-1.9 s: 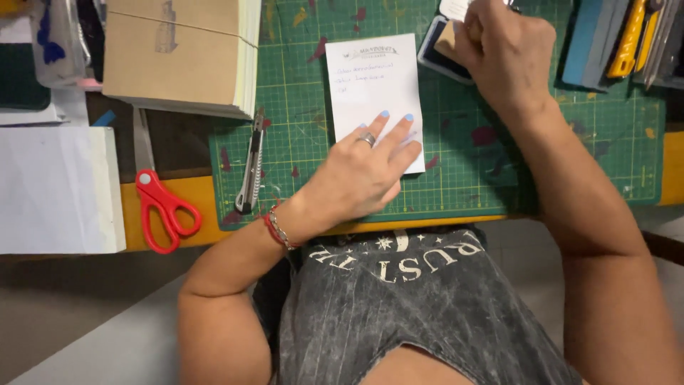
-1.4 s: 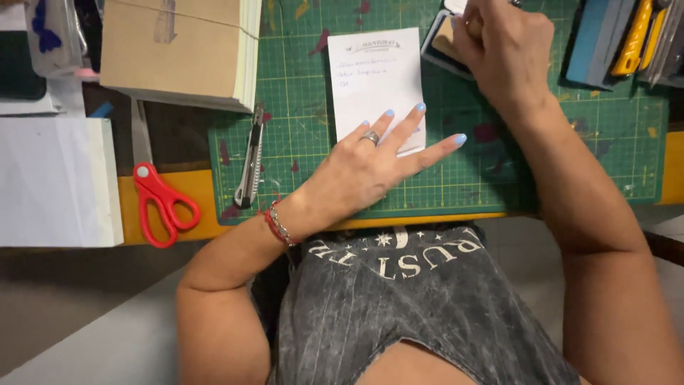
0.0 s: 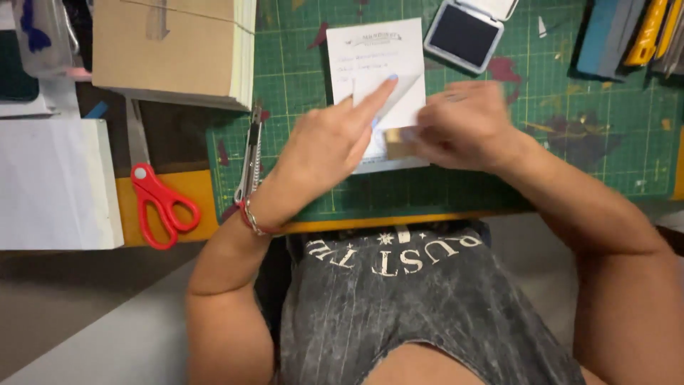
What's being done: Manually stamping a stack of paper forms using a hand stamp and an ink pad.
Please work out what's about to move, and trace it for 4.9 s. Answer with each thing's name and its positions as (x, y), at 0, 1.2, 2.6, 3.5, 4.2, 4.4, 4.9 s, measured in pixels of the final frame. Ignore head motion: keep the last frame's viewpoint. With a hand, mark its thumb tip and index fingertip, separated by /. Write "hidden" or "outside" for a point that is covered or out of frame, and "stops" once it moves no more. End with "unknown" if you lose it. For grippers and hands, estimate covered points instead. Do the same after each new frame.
wooden hand stamp: (406, 141) (458, 31) (471, 35) (471, 35) (471, 35) (461, 34) (464, 23)
left hand: (367, 126)/(393, 82) (400, 143)/(387, 142) (397, 161)/(428, 129) (392, 173)/(413, 124) (359, 136)/(421, 101) (357, 126)/(414, 99) (372, 139)/(399, 95)
right hand: (407, 132)/(425, 124) (460, 14)/(482, 10) (425, 159)/(457, 147) (415, 144)/(459, 135) (489, 25)/(511, 30) (456, 27)/(482, 5) (471, 11)/(492, 15)

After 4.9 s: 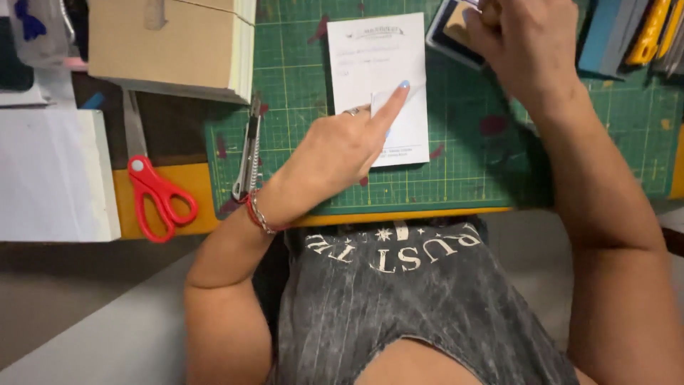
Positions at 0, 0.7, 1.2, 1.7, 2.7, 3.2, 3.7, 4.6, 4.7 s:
wooden hand stamp: (466, 24) (398, 139) (402, 140) (492, 69) (489, 30) stops
left hand: (373, 138)/(401, 94) (363, 118)/(388, 75) (376, 129)/(393, 79) (404, 177)/(408, 142) (400, 167)/(415, 135) (400, 169)/(409, 137) outside/(516, 379) (405, 178)/(406, 142) (401, 171)/(406, 144)
right hand: (473, 12)/(494, 17) (400, 123)/(420, 134) (399, 127)/(419, 132) (490, 50)/(504, 44) (495, 18)/(523, 43) (433, 124)/(433, 90) (424, 113)/(422, 105) (440, 119)/(449, 101) (440, 121)/(448, 104)

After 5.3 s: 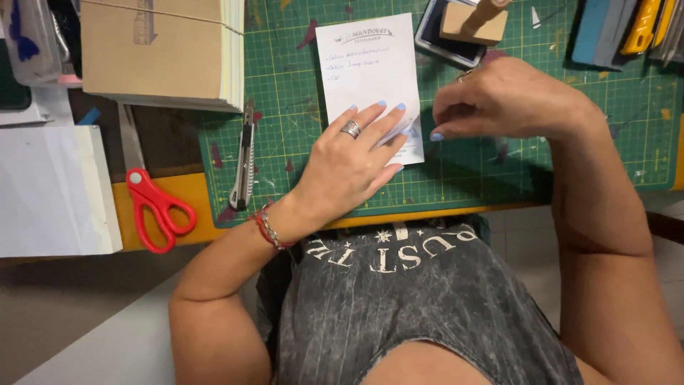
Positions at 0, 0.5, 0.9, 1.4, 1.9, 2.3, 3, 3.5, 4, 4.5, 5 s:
wooden hand stamp: (476, 20) (476, 20) (476, 20) (476, 20) (476, 20) (476, 20) (476, 20) (476, 20) (476, 20) (452, 20) (454, 20)
white pad of paper forms: (370, 92) (362, 76) (363, 75) (363, 76) (362, 75) (363, 75) (363, 75) (362, 75) (361, 75) (368, 85) (369, 86)
left hand: (398, 165)/(402, 138) (390, 148)/(398, 111) (389, 142)/(397, 109) (388, 143)/(395, 109) (386, 140)/(395, 107) (384, 139)/(394, 107) (386, 145)/(395, 105) (378, 133)/(393, 105) (366, 119)/(392, 99) (360, 115)/(398, 95) (349, 115)/(373, 79)
right hand: (440, 136)/(447, 124) (437, 130)/(442, 119) (430, 134)/(433, 120) (428, 136)/(428, 118) (427, 138)/(421, 116) (424, 139)/(424, 118) (426, 141)/(423, 116) (420, 123)/(412, 110) (462, 42)/(469, 37) (458, 5)/outside (462, 2)/(484, 0)

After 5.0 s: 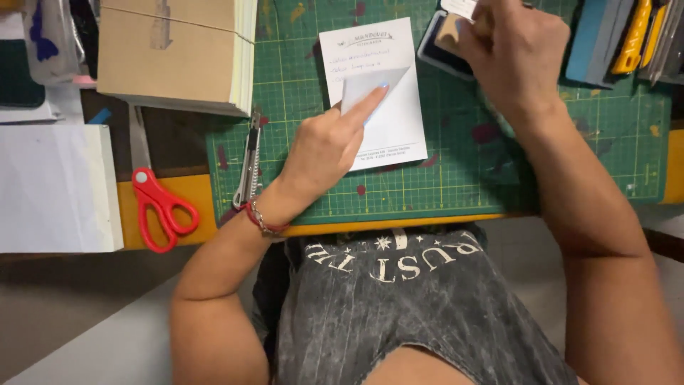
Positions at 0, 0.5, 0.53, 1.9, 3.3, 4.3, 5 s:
wooden hand stamp: (455, 35) (392, 135) (392, 136) (480, 64) (454, 127) (442, 134) (441, 134)
left hand: (353, 122)/(377, 88) (354, 121)/(380, 88) (354, 121)/(380, 88) (394, 149)/(389, 149) (387, 148)/(400, 128) (406, 151)/(403, 139) (395, 139)/(400, 134)
right hand: (463, 19)/(484, 18) (398, 121)/(398, 123) (398, 121)/(398, 122) (479, 39)/(490, 41) (444, 116)/(453, 111) (426, 127)/(436, 121) (422, 132)/(436, 124)

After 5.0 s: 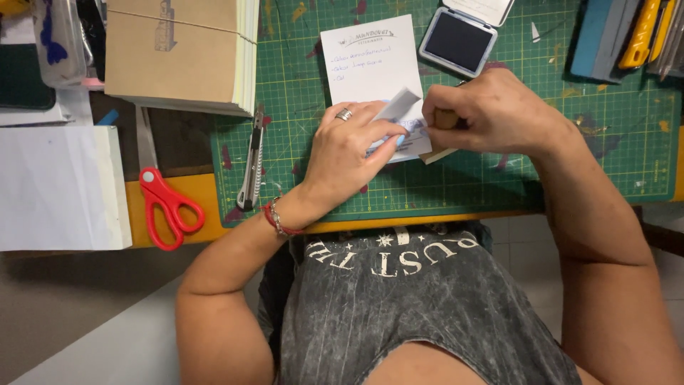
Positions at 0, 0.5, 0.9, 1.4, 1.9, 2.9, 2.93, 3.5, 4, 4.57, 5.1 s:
wooden hand stamp: (445, 133) (442, 133) (439, 132) (432, 131) (428, 131) (447, 136) (454, 134) (462, 92) (455, 35) (412, 128) (389, 135)
left hand: (397, 137)/(403, 132) (417, 152)/(406, 133) (405, 139)/(405, 133) (401, 132)/(400, 128) (398, 130)/(400, 127) (390, 123)/(391, 124) (390, 122)/(390, 124) (381, 136)/(397, 103) (371, 130)/(400, 108) (347, 109)/(369, 66) (349, 110)/(370, 69)
right hand: (425, 130)/(439, 122) (425, 129)/(434, 119) (424, 131)/(435, 117) (417, 126)/(434, 112) (416, 126)/(433, 115) (428, 140)/(448, 120) (435, 139)/(456, 122) (461, 64)/(478, 61) (459, 9)/(480, 8) (406, 108)/(434, 104) (381, 114)/(408, 124)

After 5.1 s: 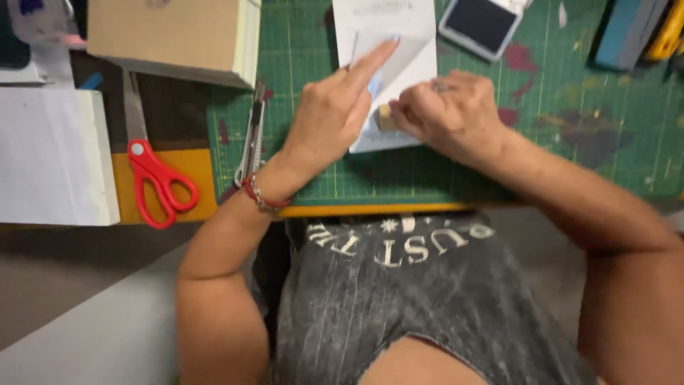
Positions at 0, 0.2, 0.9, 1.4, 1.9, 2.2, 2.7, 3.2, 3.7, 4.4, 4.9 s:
wooden hand stamp: (400, 115) (402, 114) (507, 60) (499, 8) (474, 10) (477, 3) (404, 114) (397, 115) (515, 12) (482, 3) (481, 3)
left hand: (359, 86)/(387, 41) (366, 89)/(394, 56) (415, 150)/(405, 136) (403, 135)/(429, 102) (382, 104)/(438, 90) (370, 101)/(397, 56) (350, 76)/(369, 23) (356, 79)/(380, 30) (369, 98)/(400, 76) stops
right hand: (393, 93)/(421, 105) (390, 97)/(421, 106) (514, 27)/(528, 38) outside outside outside (392, 97)/(424, 103) (393, 95)/(420, 103) outside outside outside

